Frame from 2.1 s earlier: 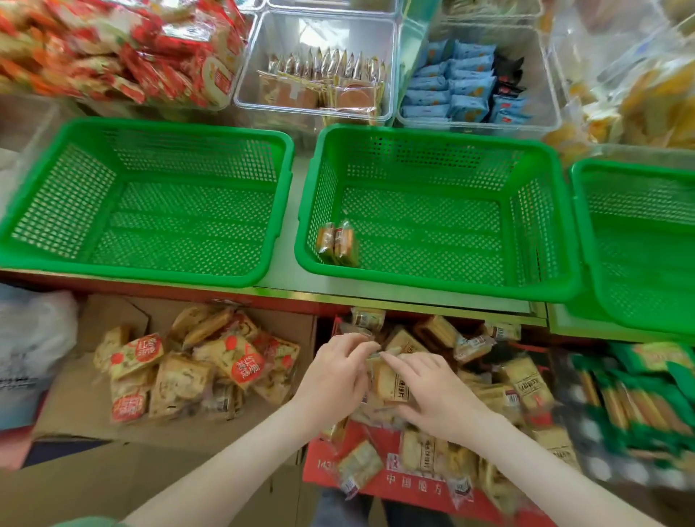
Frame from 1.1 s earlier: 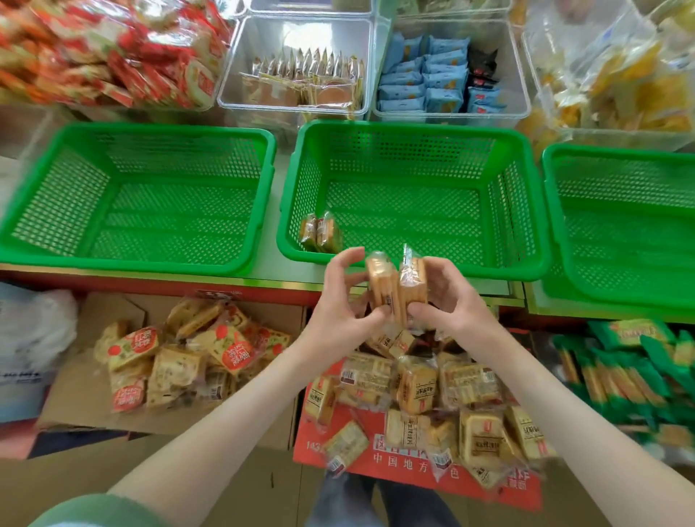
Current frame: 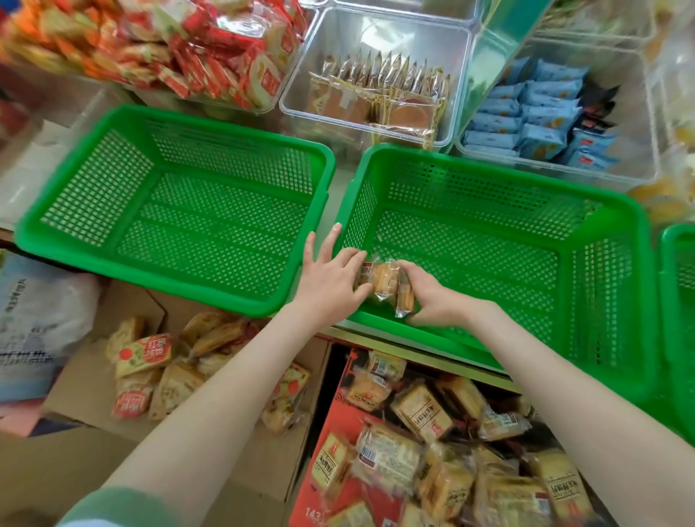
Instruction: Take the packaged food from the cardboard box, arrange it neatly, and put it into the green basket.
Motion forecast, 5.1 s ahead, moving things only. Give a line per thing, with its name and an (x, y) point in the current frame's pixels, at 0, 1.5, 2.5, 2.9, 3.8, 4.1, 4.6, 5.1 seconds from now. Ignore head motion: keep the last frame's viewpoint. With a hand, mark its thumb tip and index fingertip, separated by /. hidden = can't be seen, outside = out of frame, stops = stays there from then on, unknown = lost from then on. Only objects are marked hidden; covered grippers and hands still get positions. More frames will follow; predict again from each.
clear-wrapped toast packet: hidden hidden (395, 421) (440, 320) (427, 298) stops
clear-wrapped toast packet: hidden hidden (464, 462) (479, 326) (446, 302) stops
left hand: (374, 277)/(366, 243) (380, 475)/(408, 439) (402, 451)/(396, 389) (446, 336)/(445, 298) (401, 310)/(414, 250) (404, 304)/(422, 262) (408, 346)/(416, 317) (349, 417)/(381, 383)
right hand: (406, 322)/(392, 261) outside/(428, 454) (463, 473)/(472, 450) (469, 349)/(487, 325) (448, 331)/(434, 274) (442, 329)/(437, 277) (497, 339)/(509, 299) (417, 437)/(424, 394)

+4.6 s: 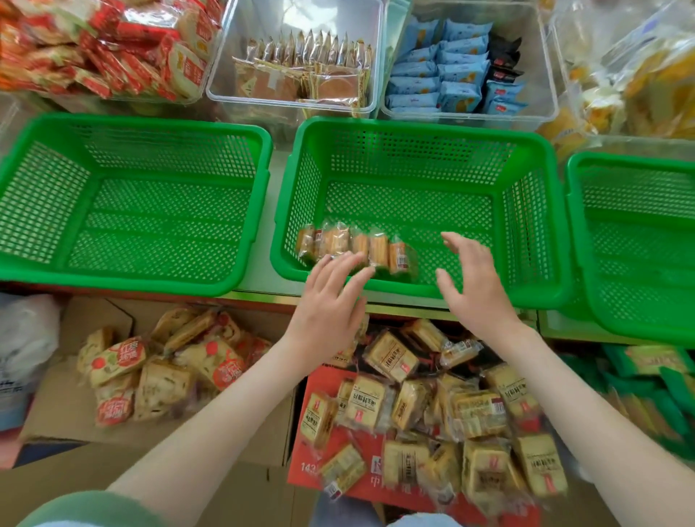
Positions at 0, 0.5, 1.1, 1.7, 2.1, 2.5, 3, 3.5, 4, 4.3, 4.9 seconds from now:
clear-wrapped toast packet: hidden (381, 353) (386, 354) (381, 350) (427, 247) (416, 250) stops
clear-wrapped toast packet: hidden hidden hidden (314, 347) (326, 268) (343, 216) (452, 211) (427, 254) stops
left hand: (360, 292)/(364, 266) (326, 374)/(350, 338) (314, 350)/(362, 341) (288, 337)/(301, 318) (328, 288)/(302, 256) (360, 238)/(332, 224) (418, 255)/(416, 200) (379, 292)/(367, 230) (376, 283)/(374, 247) (378, 387)/(396, 367) (336, 430)/(375, 391)
right hand: (436, 272)/(442, 235) (388, 377)/(389, 340) (390, 372)/(390, 337) (381, 371)/(387, 321) (421, 276)/(426, 230) (417, 281)/(414, 227) (441, 238)/(444, 205) (433, 278)/(428, 253) (455, 268)/(447, 227) (449, 340)/(444, 315) (454, 436)/(450, 379)

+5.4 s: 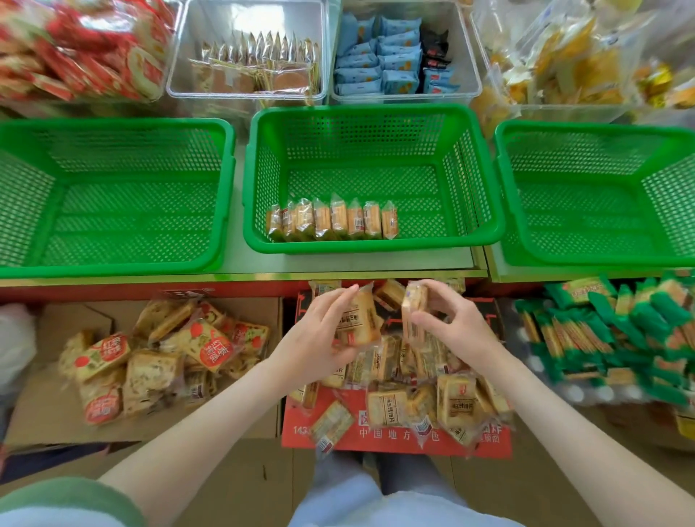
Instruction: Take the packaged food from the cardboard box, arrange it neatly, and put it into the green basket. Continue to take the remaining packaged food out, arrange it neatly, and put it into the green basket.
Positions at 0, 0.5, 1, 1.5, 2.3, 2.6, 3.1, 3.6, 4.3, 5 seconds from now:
clear-wrapped toast packet: (357, 317) (407, 222) (394, 203) (401, 218) stops
clear-wrapped toast packet: (414, 313) (438, 222) (409, 203) (416, 221) stops
clear-wrapped toast packet: hidden hidden hidden hidden hidden hidden (420, 346) (432, 341) (472, 236) (437, 211)
clear-wrapped toast packet: hidden hidden hidden hidden hidden hidden hidden (406, 335) (377, 245) (396, 185)
left hand: (359, 347)/(358, 285) (409, 251)/(407, 184) (381, 231)/(372, 199) (380, 230)/(372, 199) (372, 237)/(371, 216) (324, 338)/(354, 299) (344, 356)/(374, 319) (407, 350)/(402, 307) (387, 261)/(369, 230) (408, 203)/(392, 174)
right hand: (407, 315)/(412, 286) (407, 226)/(395, 207) (405, 236)/(393, 187) (418, 243)/(401, 205) (427, 214)/(429, 184) (445, 356)/(402, 328) (450, 351)/(415, 326) (424, 348)/(420, 299) (465, 263)/(479, 222) (429, 219)/(419, 166)

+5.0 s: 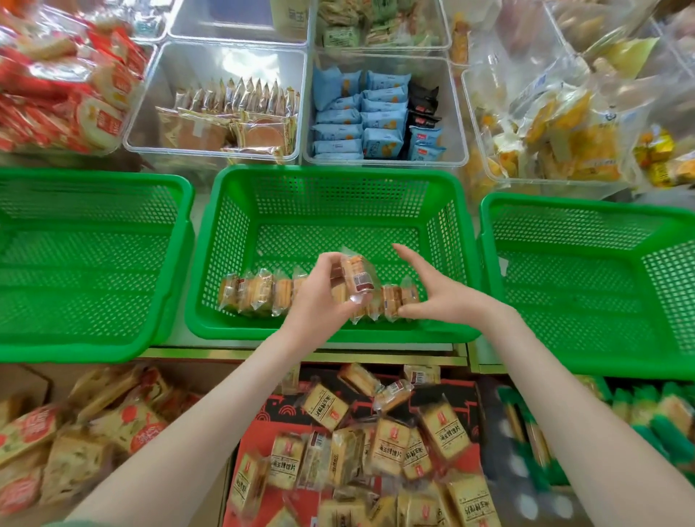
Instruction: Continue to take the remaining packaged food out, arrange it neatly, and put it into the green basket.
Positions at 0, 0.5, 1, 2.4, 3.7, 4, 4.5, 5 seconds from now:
clear-wrapped toast packet: (358, 276) (424, 292) (421, 292) (425, 301) stops
clear-wrapped toast packet: hidden hidden hidden (359, 446) (223, 235) (236, 237) (232, 259) (230, 260)
clear-wrapped toast packet: (445, 429) (445, 429) (445, 429) (443, 433) (238, 228) (251, 234) (250, 252) (247, 258)
left hand: (371, 297)/(354, 263) (397, 319)/(401, 260) (396, 310)/(400, 268) (332, 454)/(377, 445) (230, 253)/(214, 217) (243, 254)/(227, 214) (234, 270)/(234, 228) (227, 260)/(230, 221)
right hand: (397, 312)/(390, 247) (430, 306)/(418, 272) (401, 300)/(415, 270) (435, 452)/(451, 395) (237, 259)/(238, 213) (250, 257)/(246, 221) (251, 268)/(248, 231) (248, 262)/(259, 238)

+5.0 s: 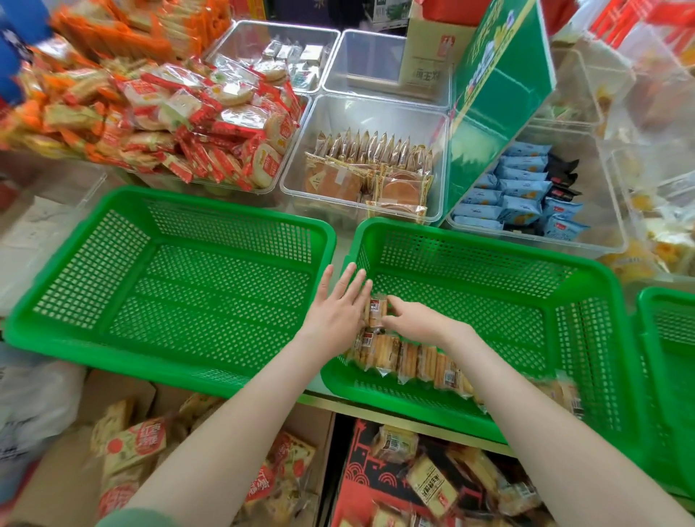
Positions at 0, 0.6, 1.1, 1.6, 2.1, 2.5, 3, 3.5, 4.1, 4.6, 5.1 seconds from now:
clear-wrapped toast packet: hidden hidden outside outside (427, 399) (421, 309) (401, 320) stops
clear-wrapped toast packet: outside outside outside outside (457, 400) (441, 310) (414, 322) stops
clear-wrapped toast packet: outside outside outside outside outside outside outside outside outside outside (394, 521)
clear-wrapped toast packet: hidden hidden hidden hidden outside outside outside outside outside outside (423, 495)
left hand: (362, 312)/(371, 274) outside outside outside/(329, 496) (420, 392)/(423, 385) (421, 308)/(420, 296) (392, 312)/(390, 285) (397, 333)/(377, 297) outside outside (404, 522)/(385, 485)
right hand: (381, 318)/(387, 291) outside/(412, 496) outside/(369, 503) outside/(385, 486) (450, 413)/(452, 361) (436, 315)/(441, 282) (411, 308)/(420, 299) (411, 318)/(423, 299) outside outside/(400, 526) outside/(422, 491)

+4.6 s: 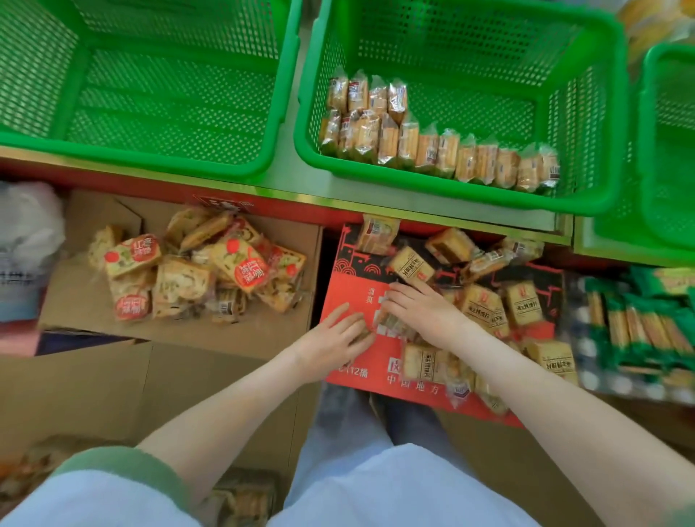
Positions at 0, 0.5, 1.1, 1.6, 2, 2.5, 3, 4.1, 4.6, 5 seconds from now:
clear-wrapped toast packet: (366, 317) (374, 246) (424, 65) (413, 97) (415, 100) (423, 95) (422, 90) (420, 99) stops
clear-wrapped toast packet: (395, 319) (402, 240) (444, 77) (427, 113) (428, 124) (430, 120) (429, 121) (436, 112) stops
left hand: (339, 355)/(365, 334) (382, 241)/(366, 226) (423, 53)/(430, 74) (415, 92)/(410, 57) (418, 110)/(417, 70) (425, 104)/(433, 57) (419, 117)/(417, 74) (440, 159)/(435, 120) (418, 362)/(438, 323) (393, 381)/(430, 349)
right hand: (416, 320)/(384, 298) (393, 268)/(399, 215) (432, 100)/(446, 42) (421, 130)/(422, 88) (431, 132)/(419, 99) (437, 129)/(425, 85) (437, 140)/(418, 99) (454, 139)/(463, 84) (473, 372)/(476, 318) (497, 391)/(491, 332)

